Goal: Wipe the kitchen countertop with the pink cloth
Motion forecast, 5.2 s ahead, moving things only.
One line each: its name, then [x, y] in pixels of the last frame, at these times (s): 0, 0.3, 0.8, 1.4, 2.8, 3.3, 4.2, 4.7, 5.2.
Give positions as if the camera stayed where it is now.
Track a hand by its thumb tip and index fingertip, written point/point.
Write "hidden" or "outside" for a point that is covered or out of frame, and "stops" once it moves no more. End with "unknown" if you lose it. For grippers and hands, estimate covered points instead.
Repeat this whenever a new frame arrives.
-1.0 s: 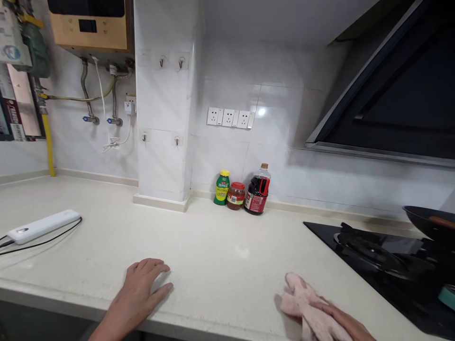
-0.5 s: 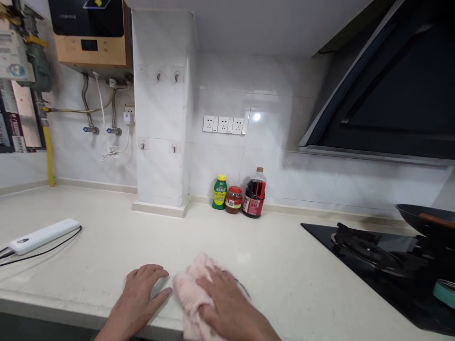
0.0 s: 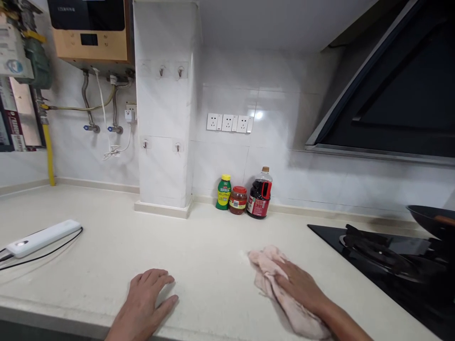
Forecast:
pink cloth: [284, 290] [267, 259] [202, 291] [266, 269] [194, 235] [177, 262] [236, 237] [256, 251] [282, 270]
right hand: [275, 275]/[271, 261] [256, 249]/[263, 241] [192, 290]/[188, 264] [260, 256]/[256, 245] [183, 228]/[192, 223] [170, 258]/[166, 247] [231, 229]/[230, 223] unknown

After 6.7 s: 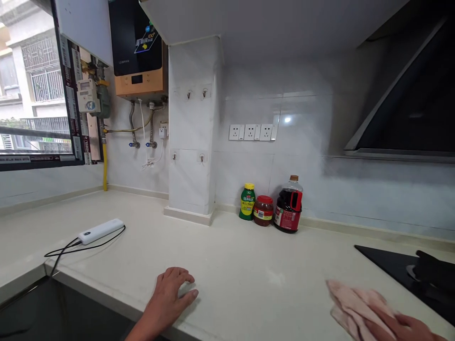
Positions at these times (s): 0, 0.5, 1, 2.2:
pink cloth: hidden hidden [213, 287] [219, 238]

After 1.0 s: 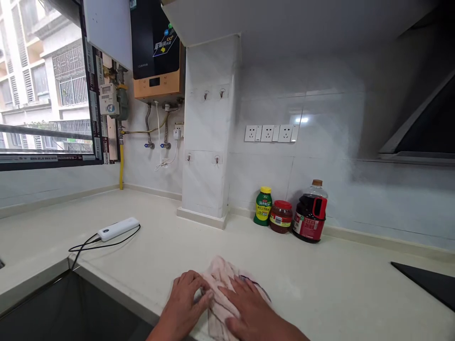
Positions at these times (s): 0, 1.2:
pink cloth: [231, 296] [233, 243]
right hand: [230, 326]/[223, 290] [220, 238]/[228, 230]

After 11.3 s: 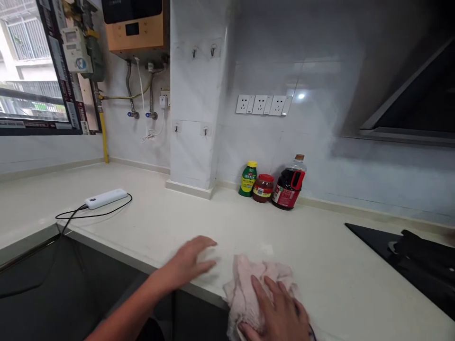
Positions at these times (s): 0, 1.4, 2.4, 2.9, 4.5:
pink cloth: [259, 296] [363, 283] [328, 250] [317, 239] [182, 214]
left hand: [214, 264]/[218, 247] [189, 251]/[188, 240] [187, 252]/[187, 241] [186, 253]/[187, 240] [182, 245]/[183, 230]
right hand: [252, 316]/[252, 282] [341, 263]/[338, 255] unknown

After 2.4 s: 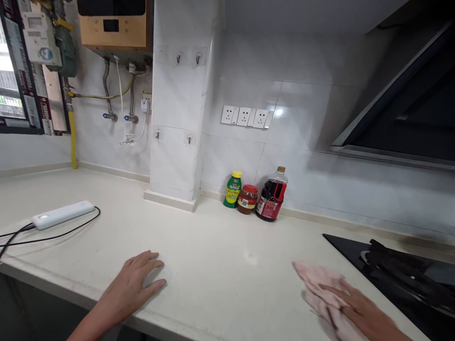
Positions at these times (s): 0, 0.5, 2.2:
pink cloth: [311, 266] [299, 254] [159, 231]
left hand: [162, 282]/[162, 266] [160, 283]/[163, 265] [155, 274]/[158, 254]

